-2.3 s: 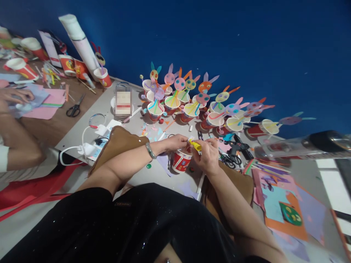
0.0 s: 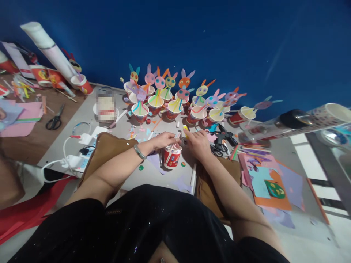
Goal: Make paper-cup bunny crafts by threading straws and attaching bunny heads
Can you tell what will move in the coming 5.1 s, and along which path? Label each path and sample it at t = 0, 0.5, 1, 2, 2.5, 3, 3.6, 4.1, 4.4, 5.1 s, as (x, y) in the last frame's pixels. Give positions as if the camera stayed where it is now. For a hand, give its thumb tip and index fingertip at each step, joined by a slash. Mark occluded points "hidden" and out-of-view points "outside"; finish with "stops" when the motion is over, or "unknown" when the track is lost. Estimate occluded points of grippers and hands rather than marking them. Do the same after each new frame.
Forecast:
yellow glue tube: (186, 131) (173, 133) stops
black hot glue gun: (226, 137) (224, 137) (223, 137) (282, 134) (236, 134) (195, 143) stops
right hand: (189, 137)/(183, 130) (221, 139)/(223, 140) (215, 140)/(222, 147) (262, 137)/(277, 134) (218, 134)/(218, 142) (186, 148)/(188, 154) (187, 147)/(187, 152) (186, 148)/(189, 153) (186, 148)/(188, 153) (187, 149)/(187, 148)

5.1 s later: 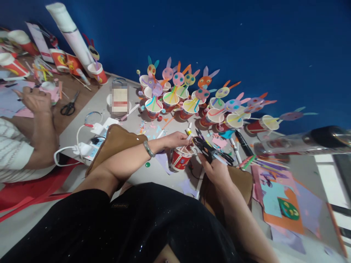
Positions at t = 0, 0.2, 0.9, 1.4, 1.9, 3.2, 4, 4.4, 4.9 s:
red paper cup with pink straws: (181, 159) (181, 159) (181, 159) (181, 159) (180, 159) (180, 137) (180, 136) (181, 139) (186, 156)
lilac paper bunny head with light blue ears: hidden hidden hidden hidden hidden (182, 159) (181, 156) (184, 159) (210, 125)
left hand: (195, 145)/(191, 147) (196, 145)/(191, 146) (197, 145)/(192, 146) (196, 145)/(192, 146) (197, 145)/(191, 147) (185, 118)/(187, 121) (183, 116)/(186, 119) (185, 119)/(189, 122) (197, 138)/(195, 140)
right hand: (198, 153)/(197, 151) (199, 152)/(198, 150) (199, 152)/(198, 150) (198, 152)/(198, 150) (198, 152)/(198, 152) (211, 153)/(216, 149) (182, 158)/(184, 155) (187, 158)/(185, 156) (207, 128)/(214, 129)

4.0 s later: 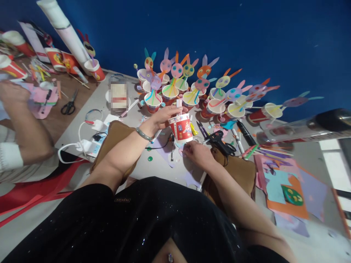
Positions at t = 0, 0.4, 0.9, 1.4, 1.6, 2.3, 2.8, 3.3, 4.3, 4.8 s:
red paper cup with pink straws: (182, 129) (183, 132) (187, 148) stops
lilac paper bunny head with light blue ears: (183, 150) (186, 152) (211, 115) (200, 120) (198, 122) stops
left hand: (183, 109)/(187, 111) (185, 111)/(190, 114) (198, 129)/(196, 132) (201, 134)/(195, 139) (201, 134)/(195, 139) (201, 134)/(195, 139) (201, 133)/(196, 139) (202, 134)/(194, 141) (201, 134)/(194, 140) (199, 131)/(193, 139)
right hand: (184, 151)/(186, 148) (189, 151)/(187, 149) (207, 118)/(216, 119) (196, 122)/(204, 124) (195, 123)/(202, 126) (194, 125)/(201, 124) (194, 125)/(201, 123) (191, 127)/(198, 122) (190, 127)/(194, 122) (194, 124)/(198, 122)

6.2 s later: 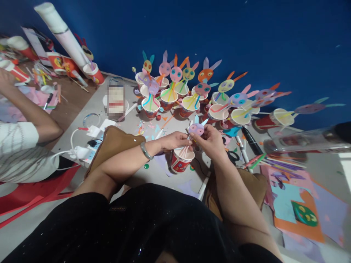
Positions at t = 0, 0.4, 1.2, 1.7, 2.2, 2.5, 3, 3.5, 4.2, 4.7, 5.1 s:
red paper cup with pink straws: (182, 160) (182, 160) (181, 151) (185, 147) (184, 147) (184, 149) (187, 145) (187, 143) (186, 141) stops
lilac paper bunny head with light blue ears: (196, 130) (196, 131) (190, 120) (190, 118) (192, 118) (194, 121) (190, 114) (192, 115) (185, 118) (179, 115) (172, 113)
left hand: (199, 143)/(192, 147) (199, 144)/(194, 148) (195, 132)/(190, 137) (193, 131)/(194, 133) (193, 130)/(196, 133) (195, 133)/(195, 137) (192, 129)/(193, 131) (191, 134)/(194, 132) (185, 137)/(182, 136) (192, 134)/(187, 132) (189, 128)/(187, 128)
right hand: (188, 133)/(197, 133) (199, 124)/(202, 129) (181, 153)/(191, 144) (185, 147)/(195, 149) (183, 146)/(193, 146) (185, 143)/(194, 147) (186, 143)/(196, 149) (182, 145)/(192, 148) (182, 145)/(191, 140) (182, 145)/(194, 133) (182, 143)/(191, 135)

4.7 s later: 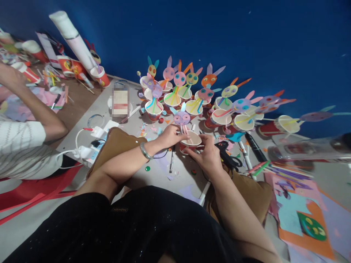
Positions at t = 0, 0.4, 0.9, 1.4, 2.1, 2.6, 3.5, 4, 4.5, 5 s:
lilac paper bunny head with light blue ears: (182, 118) (175, 117) (180, 116) (187, 119) (192, 124) (179, 118) (179, 121) (189, 116) (191, 116) (196, 128)
left hand: (195, 138)/(189, 136) (191, 132)/(189, 132) (195, 134)/(191, 134) (192, 136)/(188, 137) (189, 139)/(187, 141) (192, 133)/(188, 137) (192, 133)/(187, 139) (192, 139)/(190, 136) (182, 137)/(185, 135) (184, 134)/(186, 134)
right hand: (184, 149)/(196, 137) (184, 147)/(193, 139) (185, 146)/(191, 138) (186, 145)/(192, 138) (182, 147)/(187, 137) (183, 147)/(187, 142) (193, 143)/(189, 138) (194, 141)/(192, 143) stops

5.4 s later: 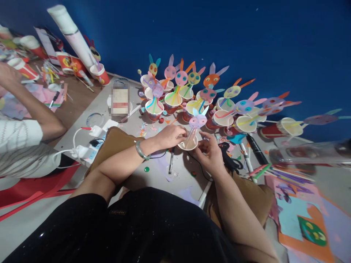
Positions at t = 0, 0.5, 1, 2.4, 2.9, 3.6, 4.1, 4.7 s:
red paper cup with pink straws: (188, 143) (188, 148) (188, 150) (192, 148) stops
lilac paper bunny head with light blue ears: (197, 121) (198, 137) (205, 134) (210, 140) (206, 137) stops
left hand: (186, 138)/(184, 142) (190, 145)/(188, 146) (192, 147)/(191, 147) (190, 151)/(185, 141) (184, 146)/(188, 144) (188, 145)/(189, 143) (186, 144)/(188, 142) (186, 142)/(184, 142)
right hand: (193, 147)/(197, 133) (194, 148)/(193, 149) (192, 145)/(192, 150) (194, 146)/(199, 156) (193, 147)/(199, 155) (194, 148)/(200, 158) (193, 147)/(198, 155) (192, 146)/(197, 155)

